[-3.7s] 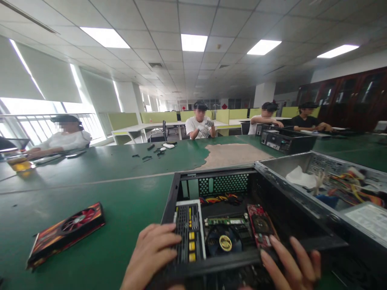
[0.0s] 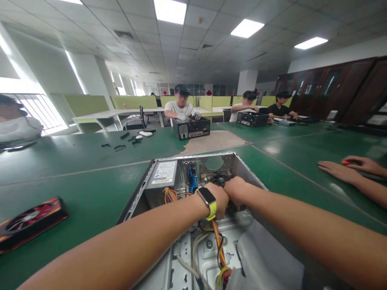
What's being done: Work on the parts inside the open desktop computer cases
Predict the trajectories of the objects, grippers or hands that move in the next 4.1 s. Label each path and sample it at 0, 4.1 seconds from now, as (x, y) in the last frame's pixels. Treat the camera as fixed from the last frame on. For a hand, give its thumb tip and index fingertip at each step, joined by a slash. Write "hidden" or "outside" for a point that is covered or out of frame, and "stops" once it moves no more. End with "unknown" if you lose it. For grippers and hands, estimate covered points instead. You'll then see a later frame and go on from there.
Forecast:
left hand: (219, 217)/(219, 208) (217, 199)/(217, 195)
right hand: (237, 212)/(226, 202) (239, 200)/(235, 192)

